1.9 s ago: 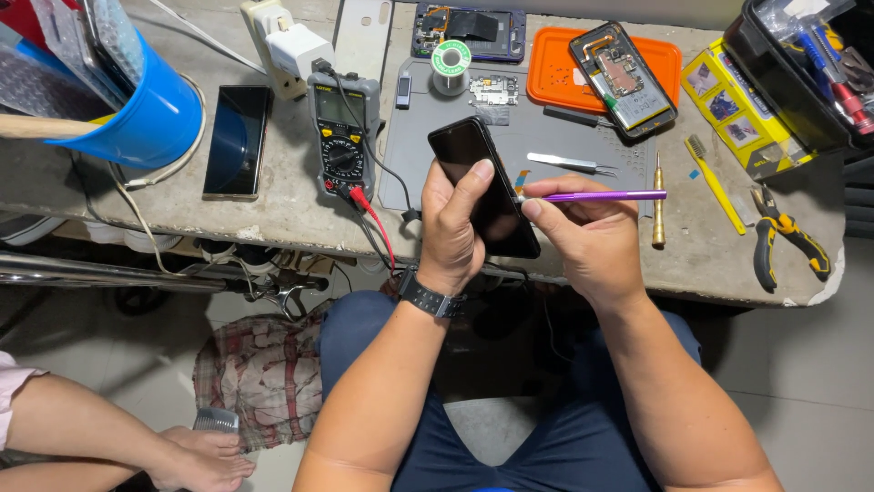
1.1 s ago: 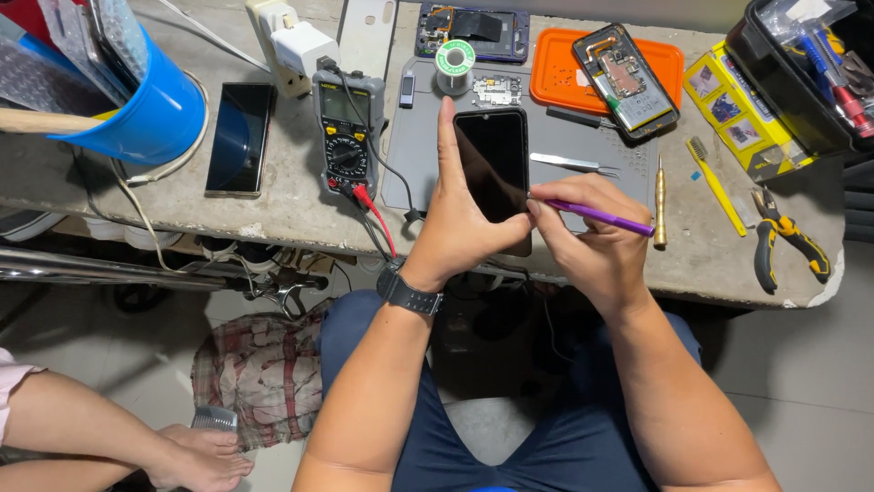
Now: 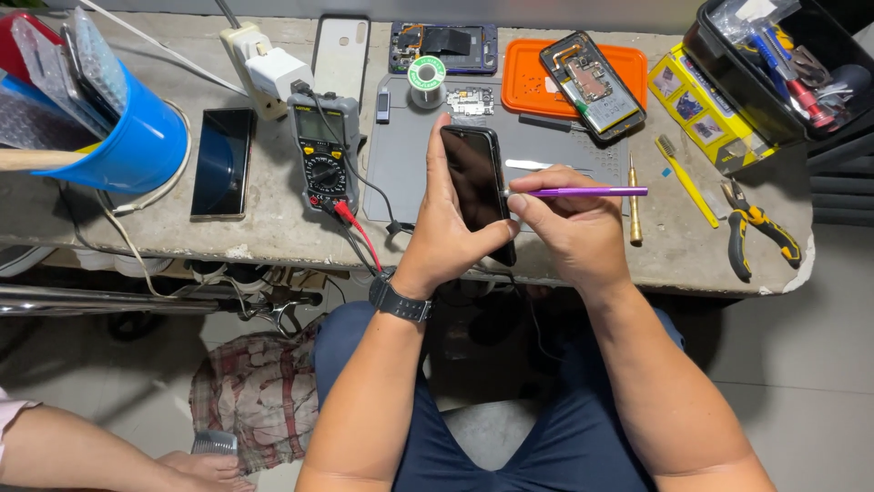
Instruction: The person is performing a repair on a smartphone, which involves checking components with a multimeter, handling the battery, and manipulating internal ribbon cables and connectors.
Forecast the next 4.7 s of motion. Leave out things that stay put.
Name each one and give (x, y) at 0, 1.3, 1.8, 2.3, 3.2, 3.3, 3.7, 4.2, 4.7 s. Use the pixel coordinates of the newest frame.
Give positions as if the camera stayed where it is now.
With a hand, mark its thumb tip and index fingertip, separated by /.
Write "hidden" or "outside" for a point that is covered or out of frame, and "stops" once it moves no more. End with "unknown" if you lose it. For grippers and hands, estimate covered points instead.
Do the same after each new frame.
black smartphone body frame: (479, 189) (495, 191) (501, 194) (502, 194) (484, 179) stops
phone display panel with orange ribbon cable: (477, 183) (493, 187) (498, 189) (498, 191) (478, 180) stops
purple craft knife: (579, 191) (589, 207) (608, 191) (609, 192) (592, 207) (594, 207) (572, 232) (593, 227) (599, 205)
left hand: (512, 223)/(439, 116) (521, 231)/(457, 120) (525, 233)/(465, 119) (524, 240)/(468, 118) (510, 204)/(459, 122) (511, 202)/(462, 120) (502, 197)/(458, 117) (510, 202)/(462, 120) (504, 206)/(463, 121)
right hand: (510, 195)/(518, 181) (533, 173)/(537, 164) (539, 180)/(551, 164) (538, 184)/(551, 167) (520, 192)/(531, 174) (521, 193)/(533, 175) (516, 194)/(520, 186) (525, 194)/(537, 181) (526, 198)/(534, 181)

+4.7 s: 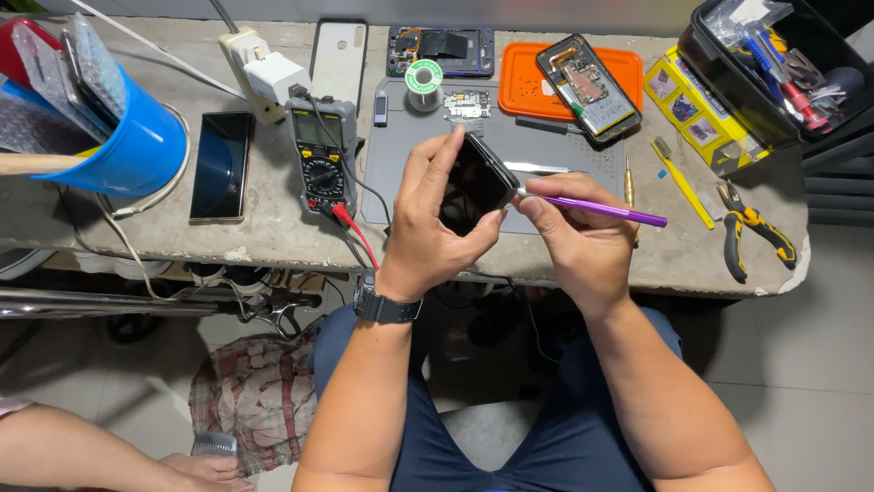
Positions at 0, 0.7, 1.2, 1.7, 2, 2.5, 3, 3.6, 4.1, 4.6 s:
black smartphone body frame: (478, 186) (492, 191) (500, 198) (497, 197) (500, 198) (502, 202) (515, 207) (510, 205) (512, 203) (519, 212)
phone display panel with orange ribbon cable: (474, 187) (488, 194) (498, 200) (494, 199) (497, 201) (497, 205) (513, 210) (512, 208) (515, 208) (518, 216)
purple craft knife: (594, 208) (595, 208) (609, 193) (612, 197) (616, 190) (613, 197) (632, 178) (627, 185) (628, 186) (626, 194)
left hand: (501, 209)/(459, 125) (506, 210)/(494, 148) (515, 218)/(509, 157) (510, 217)/(499, 152) (513, 221)/(504, 154) (509, 225)/(511, 162) (523, 229)/(527, 164) (529, 230)/(537, 168) (533, 232)/(541, 171) (526, 240)/(538, 173)
right hand: (522, 201)/(530, 184) (532, 189)/(537, 176) (541, 187)/(546, 173) (538, 195)/(541, 180) (542, 195)/(543, 180) (538, 196)/(540, 184) (559, 179)/(560, 169) (559, 180)/(560, 173) (558, 182)/(561, 168) (554, 185)/(558, 174)

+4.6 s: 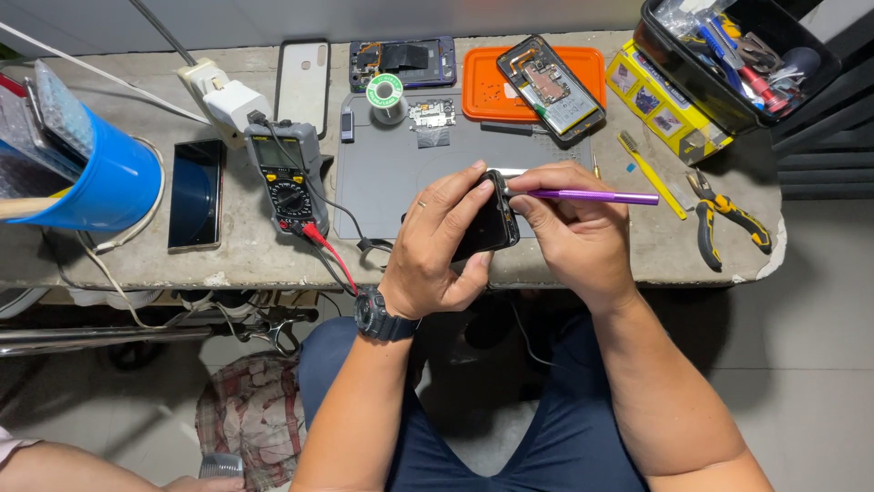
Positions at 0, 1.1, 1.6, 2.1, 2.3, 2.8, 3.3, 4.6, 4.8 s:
black smartphone body frame: (479, 221) (491, 228) (493, 231) (499, 235) (500, 233) (501, 222) (432, 171) (447, 203) (456, 205)
phone display panel with orange ribbon cable: (479, 225) (491, 232) (493, 235) (498, 238) (497, 236) (495, 226) (427, 171) (436, 209) (445, 209)
purple craft knife: (583, 195) (589, 196) (591, 184) (590, 199) (597, 191) (618, 179) (588, 148) (597, 186) (597, 186)
left hand: (489, 248)/(494, 182) (498, 256)/(506, 189) (501, 259)/(506, 191) (508, 262)/(507, 190) (509, 256)/(504, 189) (510, 249)/(490, 182) (443, 186)/(378, 122) (459, 243)/(400, 162) (464, 244)/(412, 158)
right hand: (513, 192)/(515, 181) (521, 192)/(519, 183) (523, 185)/(521, 176) (521, 196)/(519, 186) (523, 192)/(523, 180) (543, 176)/(545, 170) (579, 194)/(585, 175) (440, 262)/(437, 160) (450, 259)/(446, 162)

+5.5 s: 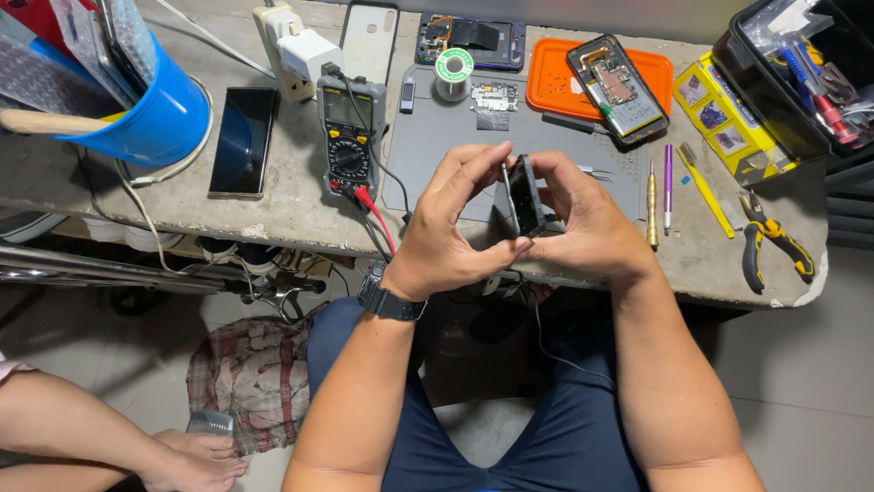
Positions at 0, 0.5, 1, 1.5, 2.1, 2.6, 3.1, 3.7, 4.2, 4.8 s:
black smartphone body frame: (526, 198) (522, 192) (511, 179) (453, 157) (502, 157) (499, 156) (519, 174) (484, 189) (457, 171) (468, 162)
phone display panel with orange ribbon cable: (508, 200) (504, 194) (499, 180) (452, 167) (505, 163) (515, 162) (529, 160) (520, 173) (555, 151) (552, 150)
left hand: (529, 241)/(507, 143) (532, 234)/(502, 134) (532, 221)/(484, 121) (497, 173)/(415, 140) (483, 171)/(457, 137) (487, 175)/(487, 136) (498, 187)/(459, 117) (502, 198)/(462, 122) (467, 183)/(431, 108) (512, 213)/(475, 122)
right hand: (504, 256)/(509, 167) (511, 259)/(509, 162) (509, 239)/(512, 156) (500, 197)/(496, 190) (543, 166)/(544, 157) (491, 206)/(530, 141) (510, 210)/(528, 147) (514, 221)/(519, 149) (533, 211)/(542, 138) (519, 217)/(540, 136)

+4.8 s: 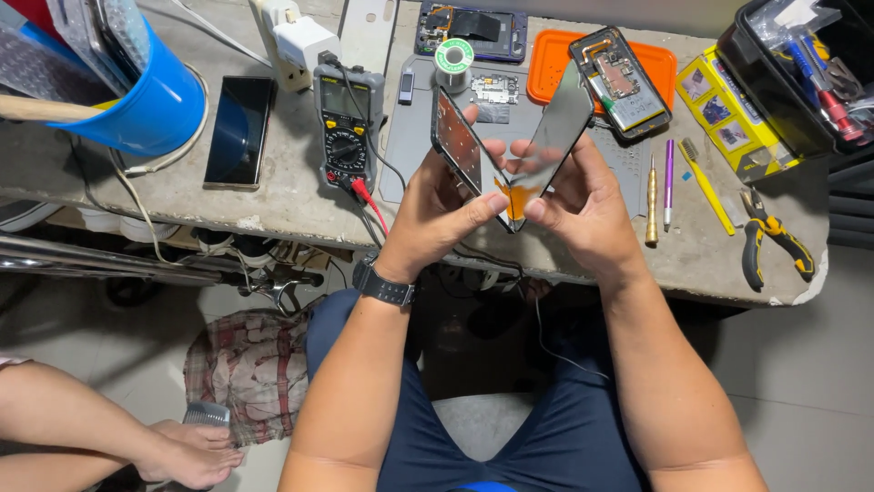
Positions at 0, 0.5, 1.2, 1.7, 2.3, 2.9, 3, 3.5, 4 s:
black smartphone body frame: (467, 153) (465, 156) (468, 160) (468, 160) (462, 155) (444, 143) (441, 142) (436, 139) (457, 140)
phone display panel with orange ribbon cable: (552, 142) (539, 138) (538, 140) (538, 140) (537, 139) (571, 121) (578, 120) (618, 116) (611, 115)
left hand: (510, 206)/(475, 113) (493, 180)/(492, 134) (489, 179)/(481, 123) (491, 185)/(499, 144) (483, 176)/(472, 120) (462, 151)/(441, 111) (459, 147)/(438, 108) (447, 142)/(440, 106) (466, 149)/(466, 110)
right hand: (517, 210)/(540, 128) (511, 191)/(533, 117) (526, 181)/(529, 127) (542, 172)/(520, 139) (546, 170)/(524, 140) (575, 157)/(557, 124) (584, 154)/(564, 122) (658, 125)/(592, 123) (631, 139)/(613, 127)

